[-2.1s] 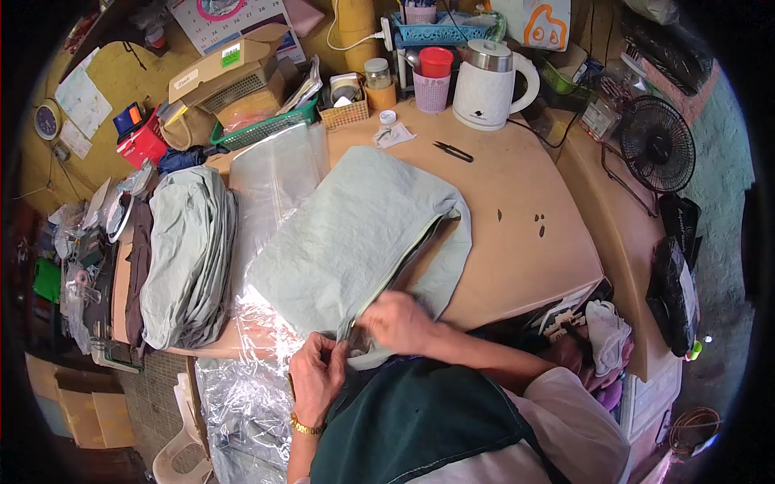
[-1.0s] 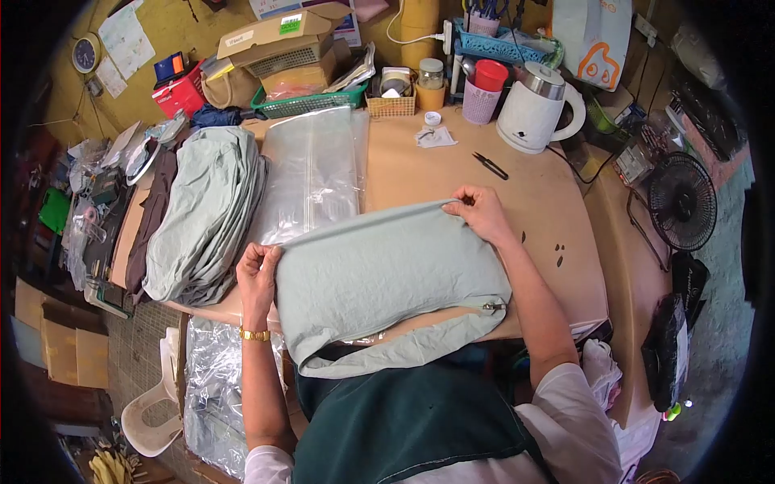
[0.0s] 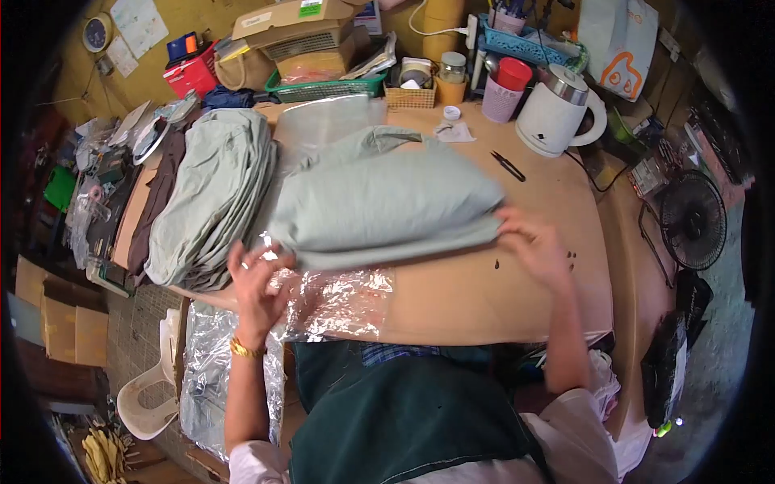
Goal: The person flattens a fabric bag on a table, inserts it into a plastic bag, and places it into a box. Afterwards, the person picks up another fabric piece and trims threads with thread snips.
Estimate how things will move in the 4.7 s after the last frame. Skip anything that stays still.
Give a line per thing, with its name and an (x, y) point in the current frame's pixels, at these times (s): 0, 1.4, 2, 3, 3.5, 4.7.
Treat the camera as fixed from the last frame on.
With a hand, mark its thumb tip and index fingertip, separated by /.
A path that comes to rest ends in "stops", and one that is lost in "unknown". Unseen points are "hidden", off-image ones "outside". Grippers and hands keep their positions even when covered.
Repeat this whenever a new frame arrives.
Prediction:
pale green fabric shoulder bag: (387, 206) (378, 214) (390, 230) (372, 247) (401, 254) (388, 240)
left hand: (291, 276)/(288, 263) (285, 218)/(272, 215) (294, 287)/(295, 301) (284, 258)/(286, 261) (311, 251)/(300, 248) (445, 208)/(435, 211)
right hand: (510, 236)/(506, 231) (498, 195)/(493, 196) (482, 202)/(491, 193) (436, 220)/(452, 212) (475, 226)/(485, 225) (473, 264)/(470, 280)

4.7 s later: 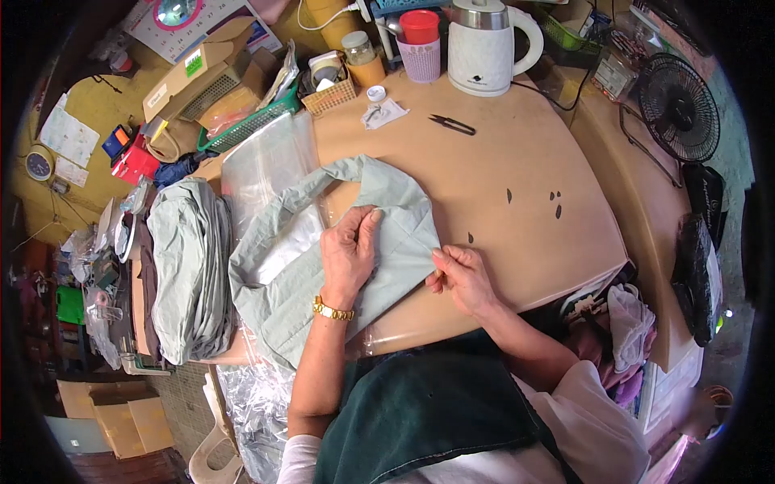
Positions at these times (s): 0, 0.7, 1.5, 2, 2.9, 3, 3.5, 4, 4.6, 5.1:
pale green fabric shoulder bag: (339, 260) (366, 263) (344, 265) (362, 276) (358, 269) (357, 270) (364, 293) (360, 286) (303, 282) (314, 282)
left hand: (375, 211)/(371, 215) (344, 311)/(332, 283) (306, 344)/(276, 299) (344, 309)/(302, 279) (372, 273)/(350, 241) (369, 269)/(344, 236) (287, 256)/(295, 247) (242, 266)/(260, 259) (328, 200)/(331, 219) (344, 194)/(344, 219)
right hand: (434, 254)/(437, 271) (448, 247)/(456, 225) (458, 266)/(450, 235) (419, 282)/(419, 231) (385, 288)/(371, 243) (384, 284)/(370, 239) (379, 192)/(366, 212) (397, 229)/(396, 222) (385, 167)/(393, 200) (369, 181)/(370, 197)

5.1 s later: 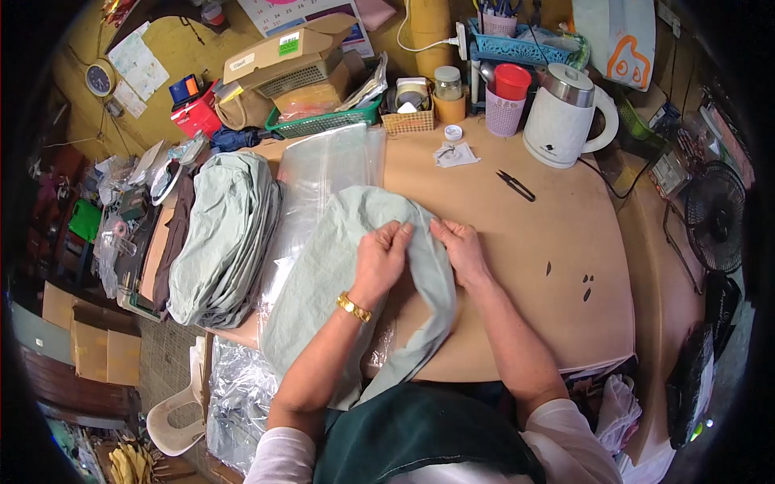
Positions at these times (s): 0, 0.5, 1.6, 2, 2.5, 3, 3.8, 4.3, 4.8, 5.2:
pale green fabric shoulder bag: (351, 296) (365, 280) (358, 281) (362, 273) (364, 262) (359, 254) (434, 326) (423, 309) (414, 304) (403, 308)
left hand: (407, 225)/(398, 248) (432, 281)/(413, 290) (406, 263)/(390, 281) (414, 278)/(397, 284) (395, 292)/(381, 306) (389, 295)/(375, 299) (407, 369)/(396, 304) (348, 360)/(375, 329) (371, 358)/(368, 321) (343, 319)/(335, 299)
right hand: (431, 219)/(427, 234) (453, 204)/(451, 225) (415, 271)/(415, 274) (417, 261)/(417, 255) (423, 250)/(418, 245) (400, 298)/(399, 294) (465, 382)/(463, 339) (507, 316)/(493, 294) (470, 363)/(474, 310) (446, 318)/(447, 286)

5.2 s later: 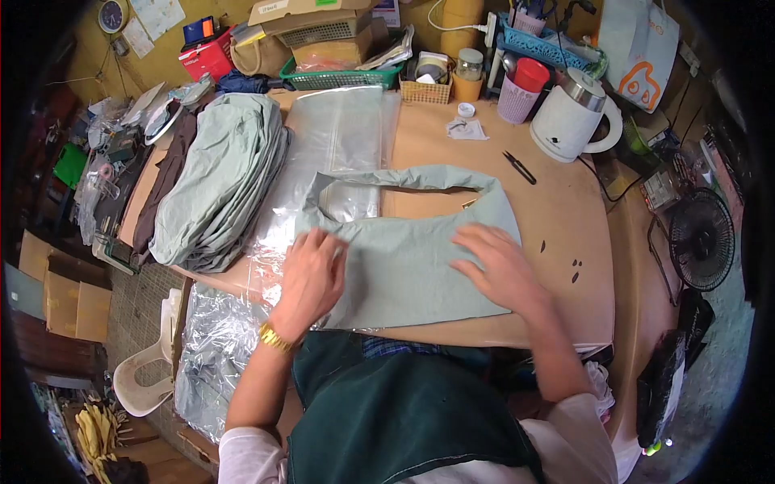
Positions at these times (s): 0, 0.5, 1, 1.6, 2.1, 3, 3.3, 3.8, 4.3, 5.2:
pale green fabric shoulder bag: (409, 260) (406, 259) (410, 256) (401, 247) (407, 241) (396, 258) (391, 258) (389, 257) (390, 261) (397, 266)
small white wiping rag: (466, 129) (466, 129) (466, 129) (466, 129) (466, 129) (423, 204) (411, 223) (384, 213) (387, 216) (418, 219)
left hand: (351, 263)/(342, 243) (357, 207)/(342, 179) (300, 161)/(289, 143) (131, 457)/(57, 385) (392, 238)/(368, 198) (426, 292)/(414, 233) (426, 294)/(414, 236) (424, 295)/(410, 238) (423, 303)/(411, 246) (424, 306)/(423, 248)
right hand: (456, 271)/(459, 241) (446, 190)/(451, 166) (485, 204)/(495, 174) (453, 287)/(464, 239) (446, 273)/(458, 227) (440, 204)/(432, 202) (426, 230)/(418, 228) (402, 222)/(397, 223) (404, 229)/(399, 226) (424, 236)/(425, 234)

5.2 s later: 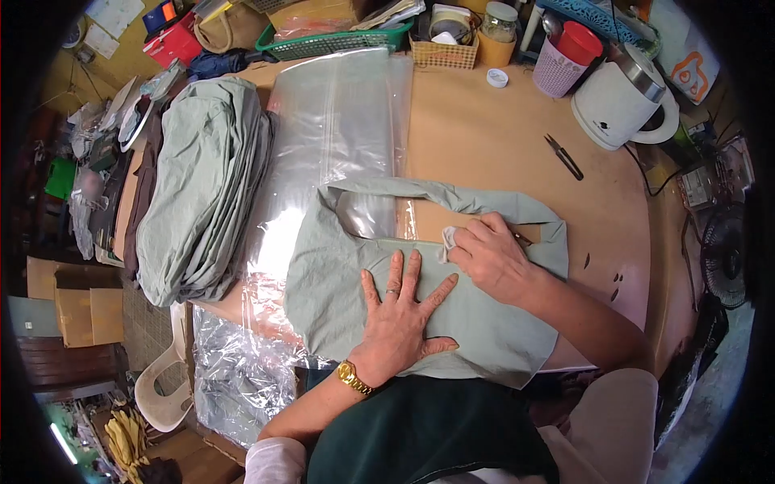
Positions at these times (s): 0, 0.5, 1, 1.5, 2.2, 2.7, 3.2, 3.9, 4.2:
pale green fabric shoulder bag: (421, 294) (424, 296) (427, 298) (424, 299) (422, 301) (421, 302) (427, 310) stops
small white wiping rag: (448, 241) (444, 242) (422, 251) (429, 254) (420, 245) (462, 250) (476, 245) (445, 260) (433, 262)
right hand: (456, 263)/(456, 260) (451, 259)/(453, 257) (438, 258)/(436, 257) (443, 260)/(443, 260) (437, 253)/(434, 252) (475, 260)/(470, 257) (483, 251)/(482, 250) (462, 275)/(454, 278) (450, 270)/(445, 275)

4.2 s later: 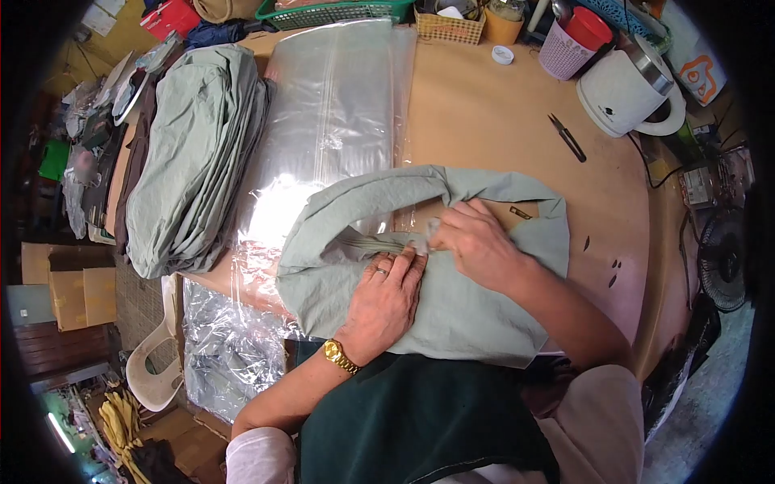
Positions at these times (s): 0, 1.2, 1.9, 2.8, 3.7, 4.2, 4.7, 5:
pale green fabric shoulder bag: (421, 284) (420, 279) (434, 268) (437, 246) (424, 267) stops
small white wiping rag: (430, 234) (467, 236) (492, 93) stops
left hand: (413, 287)/(423, 252) (414, 288)/(426, 251) (376, 237)/(365, 189) (268, 189)/(269, 163) outside unknown
right hand: (448, 242)/(442, 246) (473, 242)/(466, 240) (471, 293)/(490, 243) (585, 190)/(588, 183) (518, 278)/(529, 255) (624, 344)/(631, 342) (610, 388)/(622, 382) (607, 401)/(607, 389)

